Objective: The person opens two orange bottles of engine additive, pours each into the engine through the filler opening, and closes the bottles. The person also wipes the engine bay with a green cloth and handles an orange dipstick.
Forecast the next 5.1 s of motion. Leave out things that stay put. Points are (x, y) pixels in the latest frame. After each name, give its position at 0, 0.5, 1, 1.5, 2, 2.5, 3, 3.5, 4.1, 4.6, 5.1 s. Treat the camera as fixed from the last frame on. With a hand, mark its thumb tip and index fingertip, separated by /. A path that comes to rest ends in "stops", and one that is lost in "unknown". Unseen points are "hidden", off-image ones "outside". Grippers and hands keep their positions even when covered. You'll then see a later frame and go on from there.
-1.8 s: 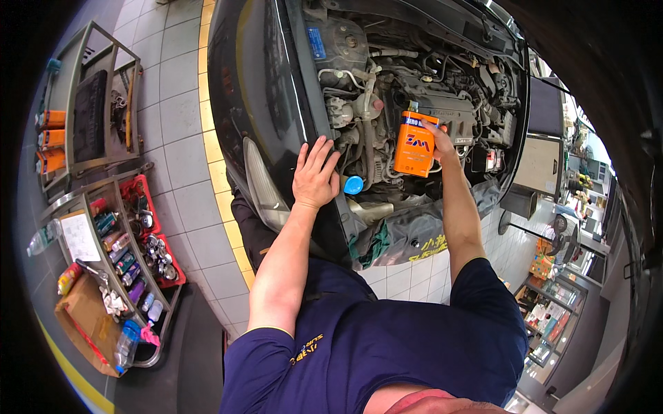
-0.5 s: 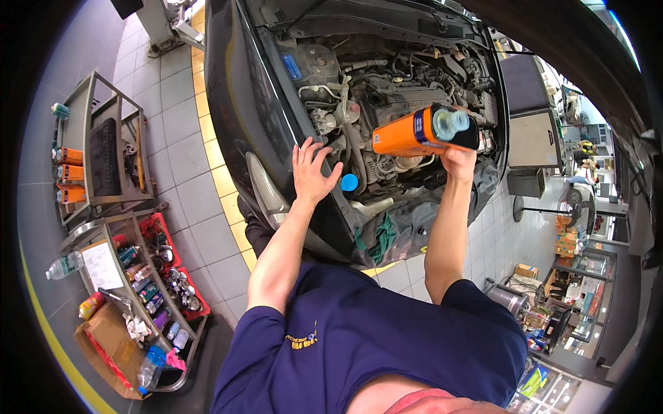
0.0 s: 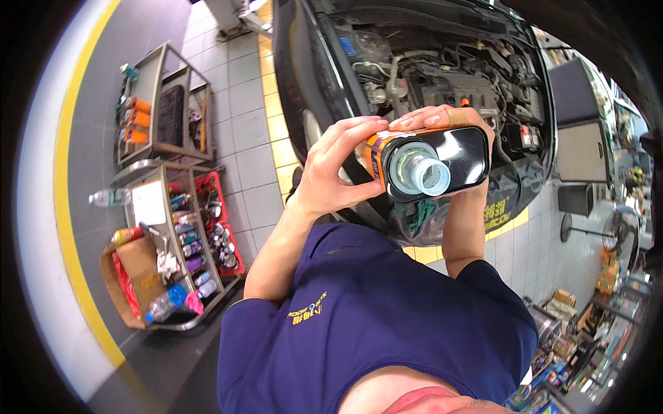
orange engine additive bottle: (427, 160) (134, 292) (113, 260) (130, 263) (158, 247) (151, 242) stops
green cloth: (421, 215) (421, 215) (421, 215) (421, 215) (421, 215) (421, 215) (417, 201) (391, 166) (275, 207) (283, 152) (375, 80)
orange dipstick: (465, 101) (465, 101) (465, 101) (465, 101) (465, 101) (465, 101) (465, 101) (465, 101) (492, 85) (519, 68) (501, 159)
left hand: (385, 181)/(383, 124) (279, 221)/(246, 181) (173, 233)/(168, 241) (172, 250)/(167, 258) (174, 252)/(166, 270) (247, 175)/(248, 174) (375, 181)/(371, 179) (384, 150)/(389, 151) (271, 193)/(274, 198) (276, 152)/(277, 148) (361, 62)/(383, 68)
right hand: (429, 201)/(429, 121) (272, 222)/(257, 159) (226, 192)/(221, 178) (218, 189)/(215, 175) (247, 193)/(254, 180) (402, 202)/(416, 203) (406, 216)/(410, 217) (409, 180)/(411, 173) (454, 98)/(454, 91) (515, 67)/(522, 73) (535, 273)/(537, 264)

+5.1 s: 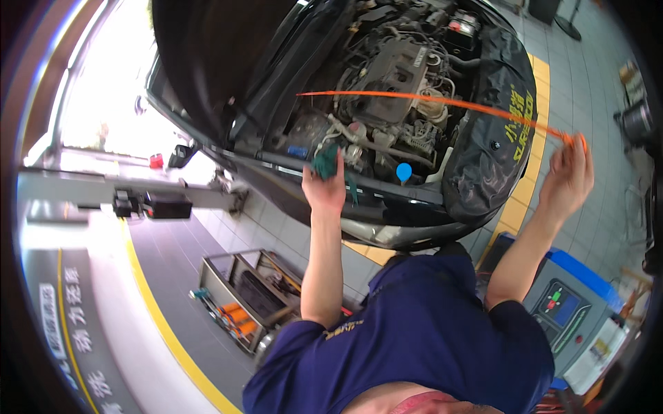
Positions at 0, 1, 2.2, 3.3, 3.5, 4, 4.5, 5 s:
green cloth: (327, 162) (264, 210) (449, 185) (412, 157) (426, 172) (410, 173) (434, 201) (435, 198)
orange dipstick: (448, 101) (434, 178) (379, 130) (376, 127) (382, 123) (390, 146) (433, 129) (457, 146)
left hand: (307, 163)/(321, 148) (262, 216)/(262, 203) (445, 186)/(444, 182) (411, 155)/(421, 147) (430, 174)/(435, 164) (404, 174)/(406, 176) (404, 195)/(407, 199) (433, 191)/(427, 178)
right hand: (579, 141)/(573, 130) (587, 181)/(577, 172) (470, 191)/(464, 193) (458, 204)/(454, 207) (455, 205)/(451, 207) (459, 207)/(455, 208) (484, 199)/(480, 201) (509, 234)/(505, 236)

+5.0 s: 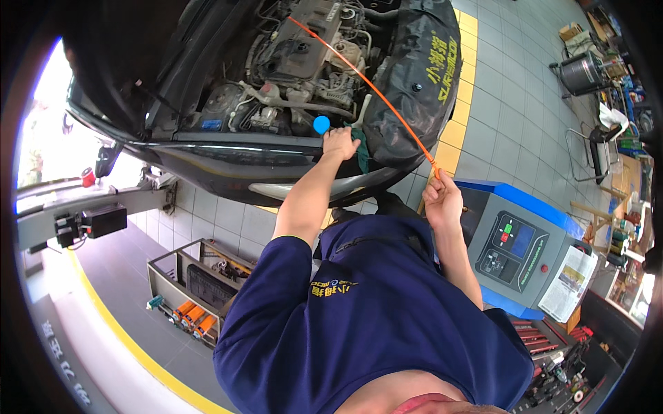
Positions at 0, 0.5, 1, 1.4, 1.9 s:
green cloth: (359, 147) (387, 117) (373, 125) (314, 100) (194, 84)
orange dipstick: (373, 88) (346, 60) (279, 61) (273, 79) (299, 100)
left hand: (356, 141)/(348, 129) (377, 114)/(382, 114) (360, 124)/(371, 126) (290, 87)/(310, 94) (174, 79)/(201, 71)
right hand: (443, 170)/(439, 173) (426, 142)/(425, 145) (386, 136)/(382, 141) (391, 146)/(391, 154) (439, 187)/(441, 186)

